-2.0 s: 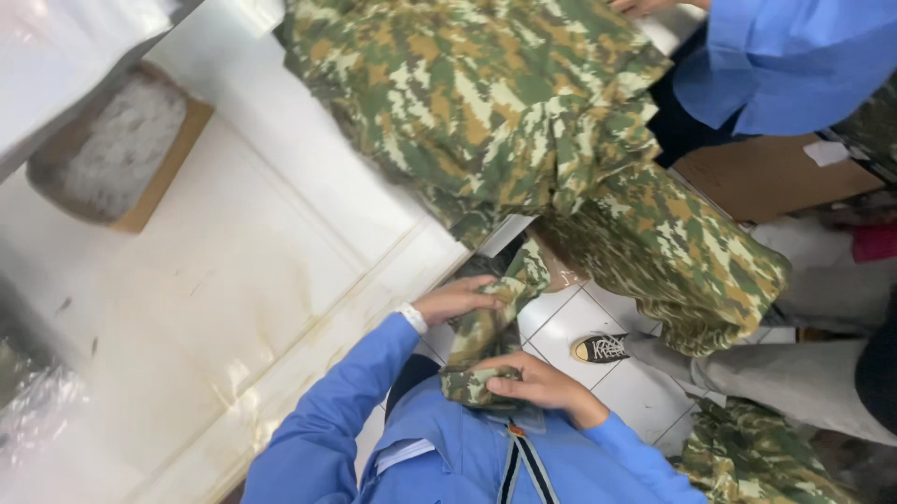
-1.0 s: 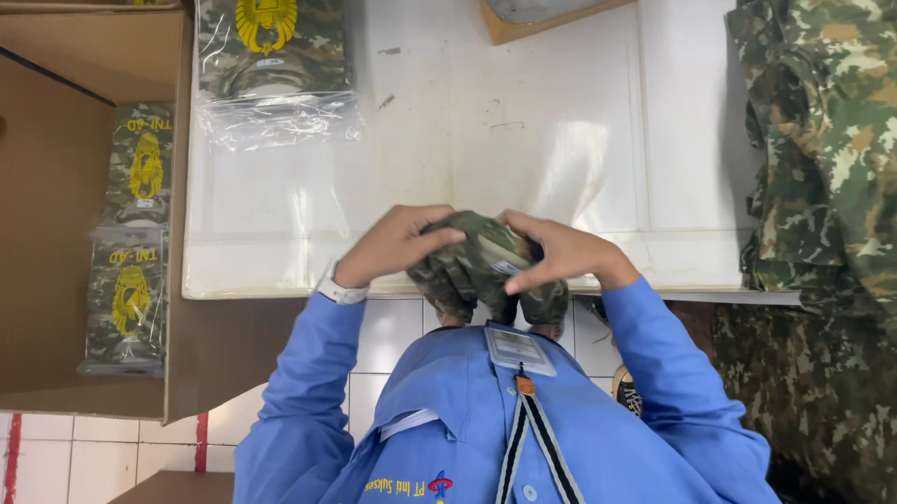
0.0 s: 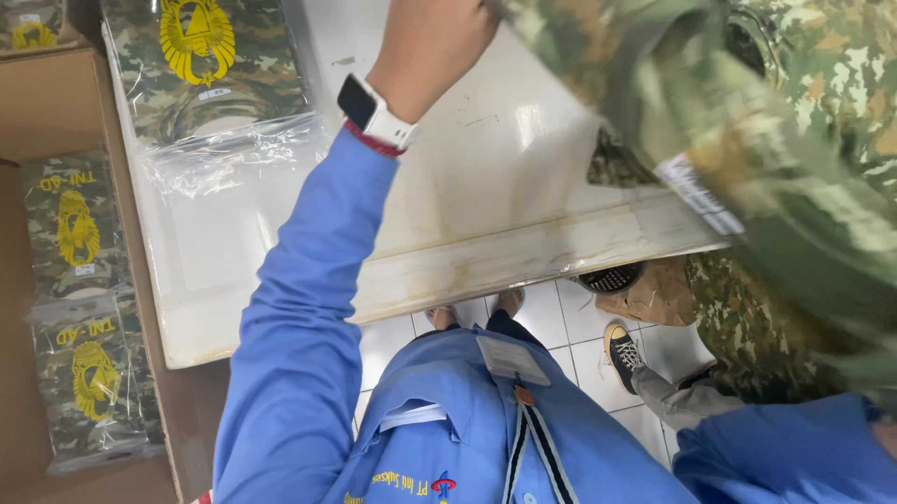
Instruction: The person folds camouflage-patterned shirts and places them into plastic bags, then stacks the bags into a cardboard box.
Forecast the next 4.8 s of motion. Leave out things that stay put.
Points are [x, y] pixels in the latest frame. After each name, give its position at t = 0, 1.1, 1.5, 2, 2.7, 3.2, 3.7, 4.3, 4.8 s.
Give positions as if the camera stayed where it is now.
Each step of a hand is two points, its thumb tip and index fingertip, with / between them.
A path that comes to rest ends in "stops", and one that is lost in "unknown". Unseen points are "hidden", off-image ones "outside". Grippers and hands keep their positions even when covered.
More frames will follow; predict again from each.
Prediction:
camouflage shirt: [729, 154] [449, 240] [502, 218] [520, 175] [501, 152] [559, 143] stops
white paper sheet: hidden hidden hidden hidden hidden hidden outside outside [371, 212]
left hand: [445, 40]/[453, 28] [321, 269]/[308, 258] [380, 205]/[358, 183] [405, 141]/[399, 112] [391, 229]/[362, 205] [358, 290]/[331, 269] [297, 296]/[279, 286] [212, 308]/[233, 272] [308, 285]/[293, 258]
right hand: [817, 395]/[781, 361] [600, 193]/[609, 175] [675, 133]/[686, 121] [654, 97]/[664, 74] [648, 143]/[664, 120] [646, 134]/[660, 111] outside outside [534, 207]/[515, 185]

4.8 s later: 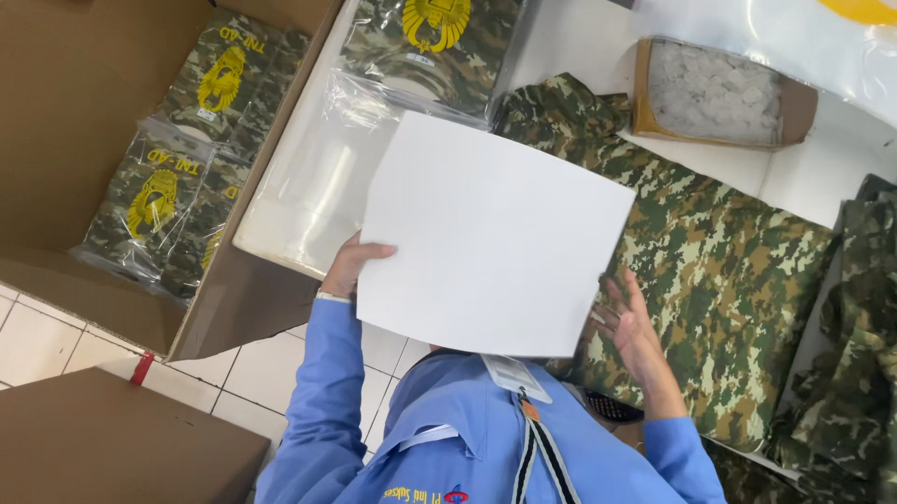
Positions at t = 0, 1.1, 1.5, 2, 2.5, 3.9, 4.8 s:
camouflage shirt: [673, 273] [673, 273] [673, 273] [673, 273] [673, 273] [646, 292] [644, 298]
white paper sheet: [491, 235] [544, 253] [531, 260] [526, 247] [524, 244] [522, 266] [509, 297]
left hand: [404, 261]/[402, 229] [408, 271]/[386, 246] [405, 283]/[385, 256] [445, 297]/[445, 271] [454, 294]/[454, 269] [446, 213]/[466, 203] [460, 219]/[457, 217]
right hand: [629, 321]/[617, 289] [628, 287]/[638, 277] [613, 285]/[623, 276] [606, 274]/[616, 264] [605, 276]/[632, 265] [785, 364]/[784, 352] [676, 318]/[686, 300]

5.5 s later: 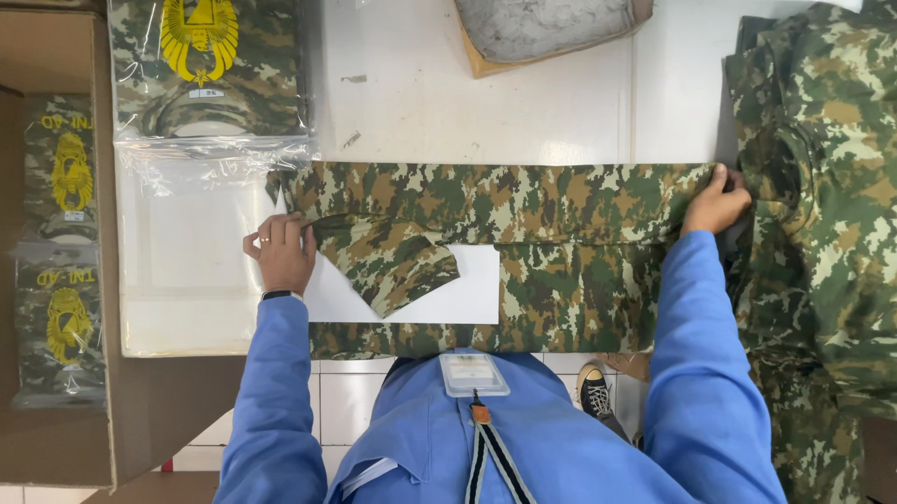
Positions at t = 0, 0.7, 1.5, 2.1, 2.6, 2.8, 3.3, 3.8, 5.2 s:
camouflage shirt: [526, 252] [514, 249] [509, 272] [495, 245] [502, 234] [486, 227] [467, 227] [468, 229] [428, 220]
left hand: [308, 235]/[304, 236] [379, 339]/[380, 319] [310, 355]/[330, 368] [330, 224]/[347, 217] [297, 287]/[289, 283] [298, 285]/[287, 283] [316, 245]/[307, 235] [302, 268]/[291, 259] [302, 269]/[288, 267]
right hand: [722, 177]/[720, 179] [679, 369]/[696, 365] [739, 354]/[748, 343] [600, 216]/[607, 204] [366, 212]/[369, 198] [363, 202]/[361, 187] [323, 261]/[329, 246] [315, 239]/[320, 236] [297, 260]/[286, 257]

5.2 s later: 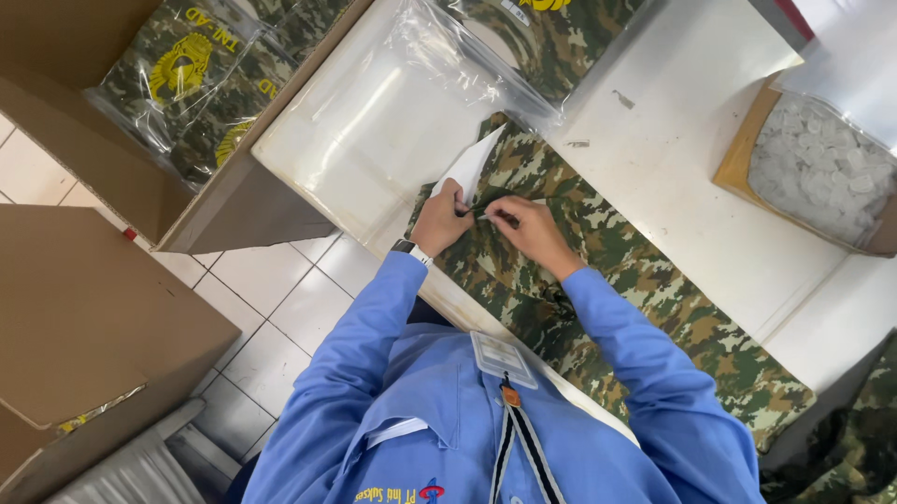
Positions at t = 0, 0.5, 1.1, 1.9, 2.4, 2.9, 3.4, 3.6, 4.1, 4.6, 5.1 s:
camouflage shirt: [603, 273] [595, 273] [605, 269] [593, 289] [583, 292] [542, 239] [491, 226] [532, 274] [536, 286] [534, 284] [597, 258]
white paper sheet: [471, 164] [471, 164] [471, 164] [471, 164] [471, 164] [471, 164] [437, 141] [540, 176] [559, 189] [556, 186] [677, 181]
small clear plastic clip: [485, 216] [473, 210] [469, 207] [446, 184] [446, 184] [446, 184] hidden hidden hidden hidden hidden
left hand: [470, 223]/[461, 211] [469, 224]/[461, 214] [467, 218]/[459, 210] [508, 236]/[517, 220] [574, 311]/[586, 308] [512, 279]/[523, 264] [428, 239]/[412, 231] [473, 236]/[452, 226] [497, 205]/[484, 200] [482, 197]/[460, 189] [588, 179]/[569, 167]
right hand: [496, 224]/[491, 215] [484, 214]/[486, 221] [482, 221]/[474, 211] [645, 350]/[656, 322] [742, 455]/[763, 425] [621, 266]/[653, 254] [564, 249]/[590, 232] [579, 343]/[604, 333] [612, 241]/[636, 233] [618, 224]/[639, 226] [729, 248]/[747, 234]

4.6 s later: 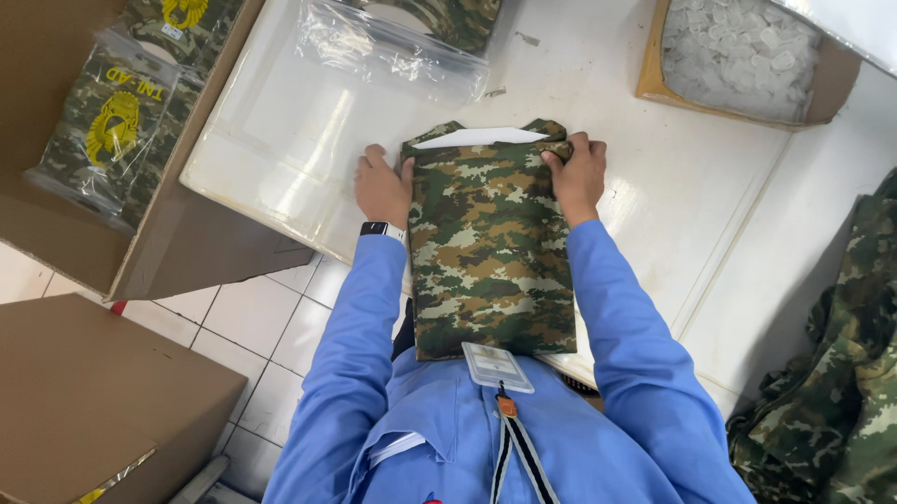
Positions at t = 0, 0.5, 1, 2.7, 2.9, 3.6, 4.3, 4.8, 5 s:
camouflage shirt: [492, 244] [541, 196] [576, 200] [556, 240] stops
white paper sheet: [479, 137] [571, 86] [557, 291] hidden hidden hidden hidden hidden hidden
clear plastic bag with yellow emblem: hidden hidden hidden outside [895, 50] [519, 192] [486, 193] [510, 191] [510, 192]
left hand: [413, 167]/[388, 165] [480, 106]/[460, 99] [453, 249]/[463, 250] [452, 205]/[471, 199] [527, 210]/[550, 184] [440, 172]/[417, 123] [505, 311]/[510, 292] [508, 249]/[519, 243] [536, 276]/[553, 251]
right hand: [551, 159]/[571, 155] [646, 143]/[659, 124] [625, 314]/[634, 304] outside [681, 113]/[681, 117] [595, 283]/[610, 288] [524, 283]/[533, 287] [542, 288]/[566, 288] [528, 282]/[524, 280]

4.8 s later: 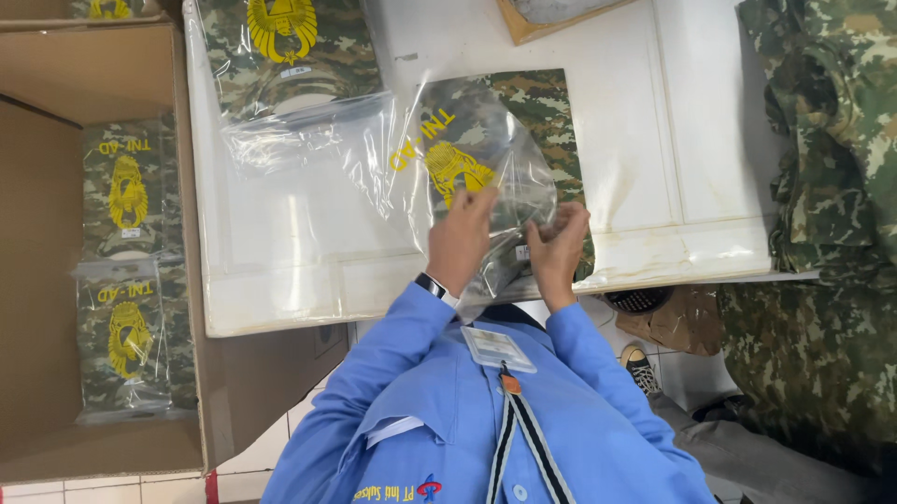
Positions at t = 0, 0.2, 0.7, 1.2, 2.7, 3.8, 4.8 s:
camouflage shirt: [512, 175] [512, 175] [512, 175] [512, 175] [624, 206] [627, 171] [561, 196]
clear plastic bag with yellow emblem: [462, 175] [463, 177] [455, 68] [448, 57] [460, 75] [459, 73] [446, 82]
left hand: [488, 214]/[493, 205] [522, 219]/[522, 193] [523, 182]/[537, 170] [484, 153]/[484, 157] [462, 187]/[470, 160] [462, 200]/[445, 195] [467, 203]/[457, 194]
right hand: [538, 235]/[555, 220] [526, 240]/[521, 240] [431, 104]/[439, 62] [541, 192]/[539, 181] [616, 176]/[615, 161] [507, 234]/[491, 211] [557, 116]/[566, 103]

